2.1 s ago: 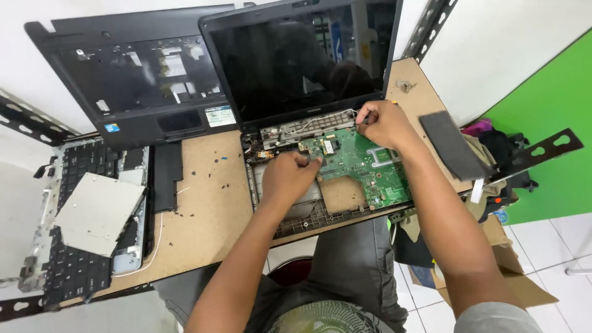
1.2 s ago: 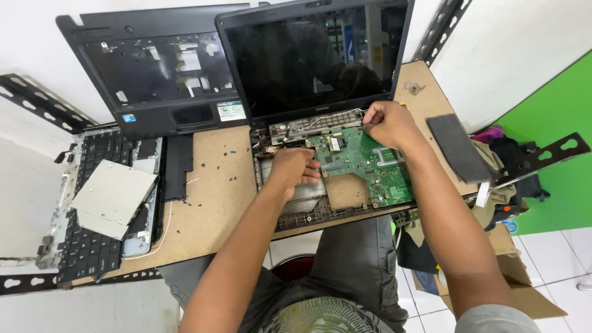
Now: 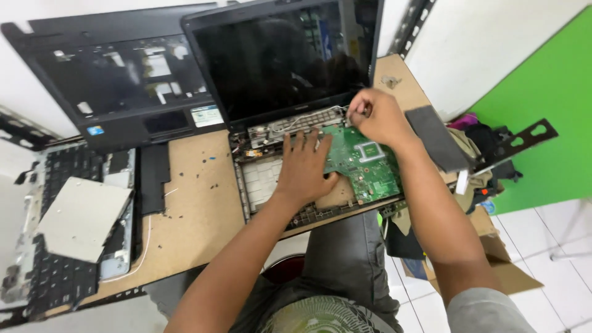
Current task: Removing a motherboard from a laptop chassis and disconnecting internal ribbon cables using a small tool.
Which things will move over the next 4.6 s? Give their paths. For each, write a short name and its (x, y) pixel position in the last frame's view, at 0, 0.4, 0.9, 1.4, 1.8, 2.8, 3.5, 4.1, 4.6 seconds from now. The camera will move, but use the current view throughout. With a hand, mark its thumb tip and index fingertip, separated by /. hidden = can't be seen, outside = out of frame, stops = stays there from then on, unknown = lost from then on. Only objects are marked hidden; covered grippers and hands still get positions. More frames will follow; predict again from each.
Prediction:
green laptop motherboard: (353, 159) (362, 156) (360, 156) (361, 148) (379, 133) (372, 105) (371, 106) (373, 105) (362, 146)
left hand: (333, 173)/(330, 136) (350, 184)/(364, 152) (356, 194)/(375, 177) (358, 173)/(366, 158) (356, 147)/(355, 134) (351, 116)/(350, 111) (344, 115)/(335, 131) (337, 118)/(343, 112) (322, 155)/(341, 142)
right hand: (353, 117)/(350, 110) (402, 139)/(406, 136) (421, 144)/(408, 144) (450, 140)/(429, 142) (407, 156)/(408, 155) (344, 153)/(347, 136) (338, 153)/(337, 134) (342, 151)/(342, 124) (343, 146)/(362, 156)

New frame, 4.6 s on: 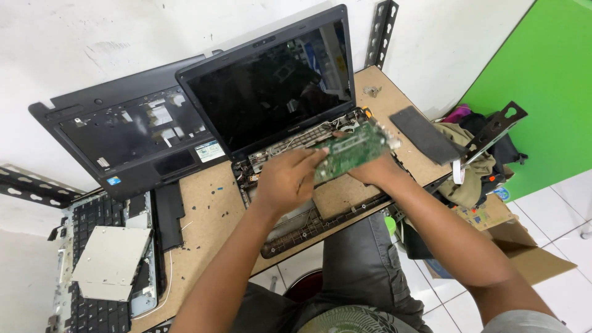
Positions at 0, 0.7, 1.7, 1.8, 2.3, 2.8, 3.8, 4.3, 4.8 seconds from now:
green laptop motherboard: (346, 152) (307, 162) (265, 175) (264, 174) (243, 171) (180, 184) (199, 193) (214, 196) (209, 196)
left hand: (312, 166)/(327, 151) (277, 194)/(289, 164) (233, 201)/(246, 179) (232, 202)/(245, 181) (222, 205)/(227, 186) (188, 208)/(187, 245) (200, 211)/(214, 202) (212, 211)/(219, 212) (212, 212)/(217, 211)
right hand: (334, 156)/(354, 162) (348, 157)/(352, 153) (346, 167)/(339, 166) (347, 167)/(339, 166) (344, 163)/(337, 160) (333, 168)/(329, 149) (92, 301)/(90, 281) unknown

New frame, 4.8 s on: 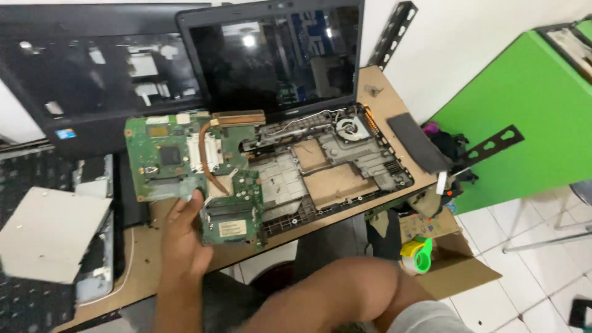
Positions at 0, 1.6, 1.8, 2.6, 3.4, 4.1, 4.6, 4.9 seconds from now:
green laptop motherboard: (198, 173) (224, 161) (227, 163) (217, 161) (216, 164) (218, 166) (224, 172) (225, 176)
small red-handled screwdriver: hidden hidden hidden hidden (319, 139) (294, 167) (292, 172) (296, 169)
left hand: (199, 192)/(205, 192) (212, 170)/(216, 170) (210, 172)/(215, 173) (206, 175)/(199, 171) (209, 173)/(212, 168) (209, 174)/(211, 170) (218, 180)/(215, 181) (222, 182)/(216, 184)

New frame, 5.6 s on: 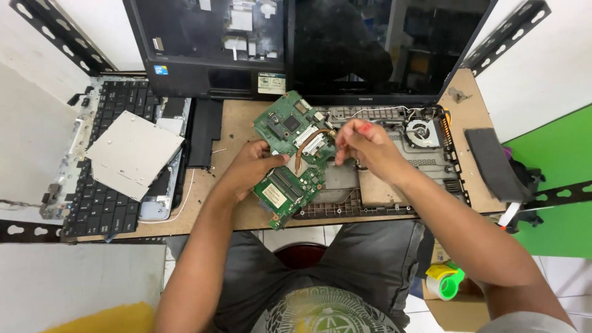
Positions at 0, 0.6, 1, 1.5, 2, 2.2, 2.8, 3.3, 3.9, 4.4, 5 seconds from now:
small red-handled screwdriver: (357, 135) (356, 129) (368, 125) (370, 126) (362, 133) (363, 133) (370, 131) (371, 134) (365, 133) (348, 141) (340, 145)
left hand: (298, 157)/(287, 164) (309, 163)/(306, 150) (335, 161)/(331, 151) (326, 157)/(329, 156) (325, 160)/(329, 161) (325, 158)/(331, 159) (326, 160)/(335, 157) (327, 157)/(335, 155) (322, 158)/(317, 137) (299, 163)/(275, 137) (303, 164)/(274, 135)
right hand: (347, 129)/(340, 141) (351, 115)/(343, 129) (363, 109)/(353, 125) (363, 113)/(353, 127) (350, 127)/(347, 139) (351, 129)/(346, 139) (364, 125)/(356, 136) (357, 137)/(362, 133) (349, 136)/(351, 129) (332, 151)/(332, 143) (326, 156)/(328, 149)

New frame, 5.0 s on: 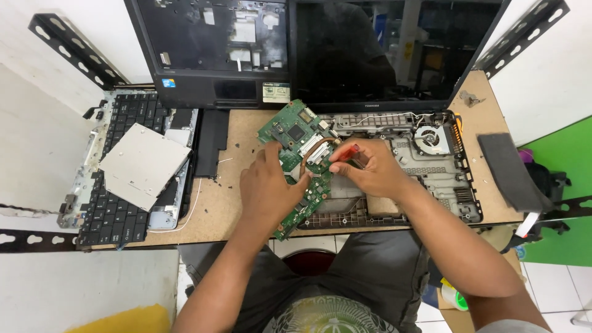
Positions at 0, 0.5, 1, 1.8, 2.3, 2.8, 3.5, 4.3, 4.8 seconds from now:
left hand: (306, 174)/(277, 145) (306, 176)/(279, 148) (316, 181)/(314, 172) (319, 181)/(315, 176) (319, 177)/(317, 176) (319, 177)/(317, 177) (316, 178)/(318, 178) (318, 178)/(318, 179) (313, 178)/(315, 179)

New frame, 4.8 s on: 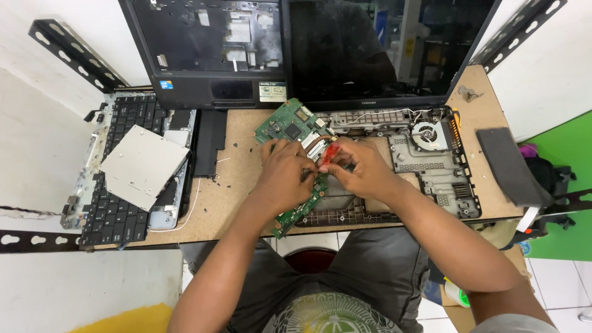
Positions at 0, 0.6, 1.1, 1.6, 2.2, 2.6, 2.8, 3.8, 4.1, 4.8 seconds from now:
right hand: (318, 167)/(321, 159) (317, 166)/(320, 158) (318, 168)/(325, 159) (326, 166)/(319, 150) (324, 163)/(324, 143) (330, 160)/(321, 144) (329, 160)/(323, 143) (334, 158)/(325, 139) (333, 158)/(327, 145) (334, 157)/(325, 147)

